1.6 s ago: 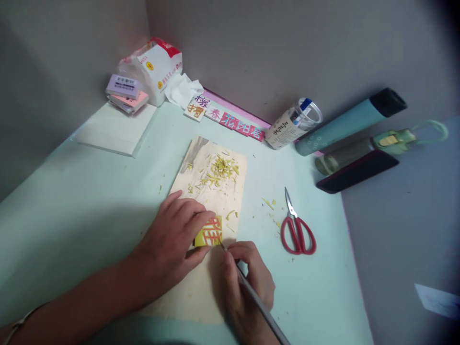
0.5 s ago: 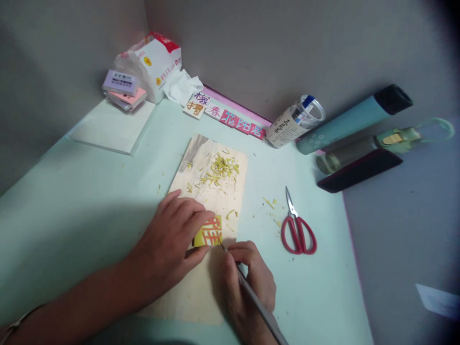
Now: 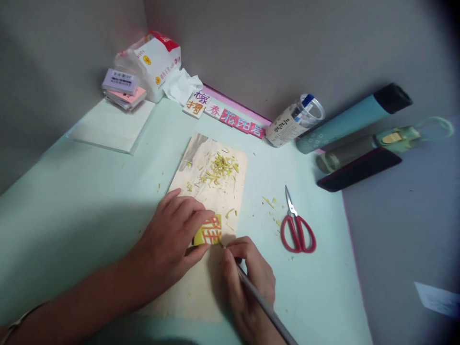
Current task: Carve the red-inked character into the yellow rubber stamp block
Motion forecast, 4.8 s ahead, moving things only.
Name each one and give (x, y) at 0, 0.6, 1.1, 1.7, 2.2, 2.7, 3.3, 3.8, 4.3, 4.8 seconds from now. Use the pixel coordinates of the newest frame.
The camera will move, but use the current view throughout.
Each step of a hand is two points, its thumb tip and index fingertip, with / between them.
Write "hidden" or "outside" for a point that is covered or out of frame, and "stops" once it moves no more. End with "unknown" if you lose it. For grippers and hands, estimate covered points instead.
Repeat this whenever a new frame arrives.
yellow rubber stamp block: (208, 230) (208, 231) (207, 232) (204, 239) (210, 251) (208, 254) stops
silver carving knife: (259, 296) (263, 303) (260, 297) (264, 286) (279, 278) (278, 268) (272, 292) (259, 293) (256, 287) (256, 287)
left hand: (203, 236)/(215, 220) (205, 236)/(215, 221) (204, 239)/(213, 223) (197, 250)/(210, 224) (199, 256)/(208, 240) (202, 261)/(199, 249) (196, 262)/(211, 241) (195, 257)/(208, 239) stops
right hand: (230, 254)/(225, 264) (231, 258)/(227, 270) (232, 257)/(230, 272) (234, 253)/(235, 266) (248, 251)/(248, 267) (249, 246)/(240, 256) (236, 256)/(229, 265) (224, 255)/(217, 262) (223, 250)/(216, 262) (222, 251)/(216, 264)

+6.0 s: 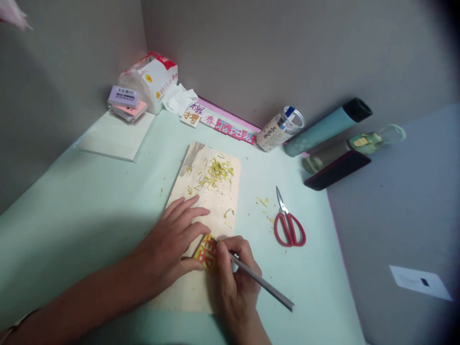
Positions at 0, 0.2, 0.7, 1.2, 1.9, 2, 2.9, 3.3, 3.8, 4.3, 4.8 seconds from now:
yellow rubber stamp block: (207, 252) (207, 251) (208, 252) (212, 252) (208, 256) (208, 256) (213, 248) (211, 243) (206, 240) stops
silver carving knife: (254, 274) (254, 272) (255, 270) (252, 269) (252, 280) (252, 281) (254, 282) (254, 277) (254, 271) (253, 286) (253, 286)
left hand: (201, 254)/(209, 237) (201, 255)/(208, 238) (201, 255)/(208, 238) (205, 264)/(203, 246) (192, 259)/(214, 255) (194, 258)/(201, 263) (201, 254)/(212, 239) (204, 253)/(211, 233) (198, 244)/(210, 225) stops
right hand: (223, 245)/(218, 255) (224, 243)/(219, 256) (224, 243)/(220, 259) (220, 246)/(216, 258) (213, 258)/(219, 278) (213, 258)/(219, 279) (219, 258)/(221, 275) (220, 256)/(222, 271) (220, 251)/(224, 268) (221, 257)/(224, 274) (221, 260)/(224, 277)

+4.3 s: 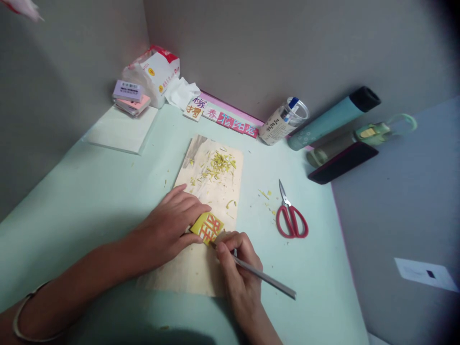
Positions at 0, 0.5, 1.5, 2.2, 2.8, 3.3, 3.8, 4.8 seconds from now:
yellow rubber stamp block: (207, 228) (208, 228) (208, 228) (209, 227) (211, 225) (214, 238) hidden hidden
silver carving knife: (254, 270) (253, 270) (257, 274) (219, 304) (230, 297) (228, 304) outside (267, 330)
left hand: (203, 232)/(211, 215) (202, 232)/(211, 216) (203, 234)/(210, 216) (206, 235)/(209, 215) (210, 236)/(205, 220) (215, 249)/(210, 237) (223, 337)/(218, 306) (203, 280)/(191, 252)
right hand: (223, 244)/(226, 259) (223, 246)/(226, 262) (224, 244)/(229, 260) (217, 267)/(202, 258) (226, 264)/(215, 251) (225, 274)/(216, 261) (222, 333)/outside (235, 308)/(221, 248)

